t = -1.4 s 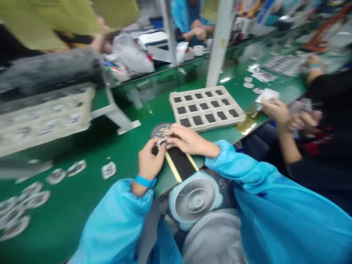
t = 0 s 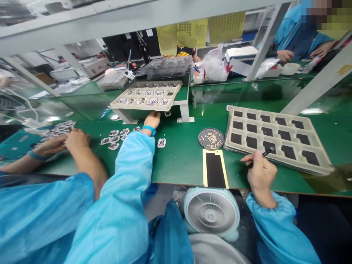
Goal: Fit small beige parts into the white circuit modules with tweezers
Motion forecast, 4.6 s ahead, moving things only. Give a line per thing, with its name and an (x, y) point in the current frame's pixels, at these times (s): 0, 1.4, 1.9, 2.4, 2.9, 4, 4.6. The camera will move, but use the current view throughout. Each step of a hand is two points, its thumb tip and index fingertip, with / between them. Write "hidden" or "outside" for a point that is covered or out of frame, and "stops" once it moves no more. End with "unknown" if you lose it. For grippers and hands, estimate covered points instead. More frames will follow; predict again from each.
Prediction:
black tweezers: (261, 157) (240, 157) (238, 159) (247, 155) (293, 162) (328, 127) hidden
white circuit module: (162, 143) (212, 150) (213, 151) (214, 151) (213, 152) (213, 153) (207, 147)
beige tray with black compartments: (275, 138) (275, 138) (275, 138) (275, 138) (275, 138) (279, 105) (334, 72)
left hand: (161, 117)/(159, 119) (214, 154)/(216, 147) (215, 158)/(217, 147) (216, 160)/(218, 147) (212, 162)/(218, 146) (214, 154)/(218, 148) (211, 149)/(213, 142)
right hand: (255, 152)/(241, 159) (228, 157)/(227, 153) (225, 157)/(223, 154) (241, 152)/(240, 152) (291, 153)/(272, 162) (303, 128)/(304, 124) unknown

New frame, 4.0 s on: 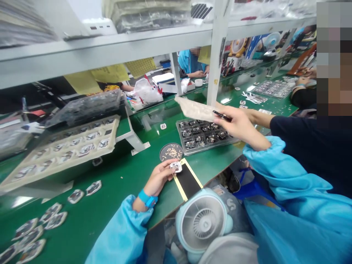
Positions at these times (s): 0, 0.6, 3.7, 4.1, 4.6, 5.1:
black tweezers: (222, 116) (252, 78) hidden hidden hidden hidden
white circuit module: (176, 167) (169, 165) stops
beige tray with black compartments: (199, 110) (203, 92) (198, 139) stops
left hand: (177, 168)/(179, 160) (172, 165)/(173, 157) (171, 166)/(171, 160) stops
right hand: (214, 121)/(213, 118) (235, 95)/(231, 92) (210, 187)/(216, 187) (211, 189)/(213, 188) stops

